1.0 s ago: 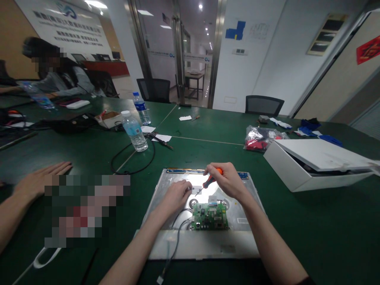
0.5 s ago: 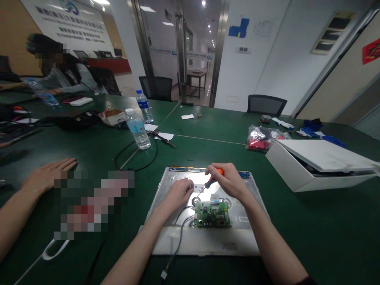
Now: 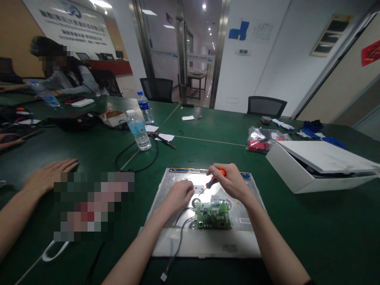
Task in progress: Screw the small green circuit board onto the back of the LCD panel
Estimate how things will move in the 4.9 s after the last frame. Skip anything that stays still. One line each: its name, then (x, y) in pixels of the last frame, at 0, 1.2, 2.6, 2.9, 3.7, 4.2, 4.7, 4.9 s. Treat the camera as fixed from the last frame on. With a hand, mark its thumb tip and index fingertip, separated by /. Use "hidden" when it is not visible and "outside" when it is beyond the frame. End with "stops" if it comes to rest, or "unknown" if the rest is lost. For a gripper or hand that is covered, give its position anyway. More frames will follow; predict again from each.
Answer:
orange-handled screwdriver: (212, 181) (213, 180) (211, 182) (206, 185) (206, 186) (203, 184) stops
left hand: (192, 191)/(192, 194) (194, 203)/(196, 205) (195, 203)/(199, 205) (195, 203)/(198, 205) (195, 204)/(197, 206) (195, 203)/(197, 205) (195, 203)/(198, 205) (195, 203)/(200, 205)
right hand: (209, 168)/(208, 180) (210, 168)/(212, 180) (204, 173)/(208, 183) (199, 179)/(204, 188) (196, 183)/(203, 189) (193, 184)/(200, 183) (198, 192)/(195, 182) (196, 191)/(197, 183)

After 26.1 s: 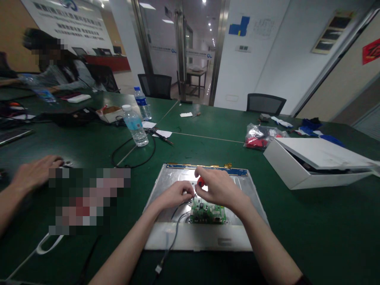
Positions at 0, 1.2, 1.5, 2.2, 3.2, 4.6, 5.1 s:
right hand: (197, 187)/(195, 179) (195, 179)/(201, 179) (197, 185)/(196, 177) stops

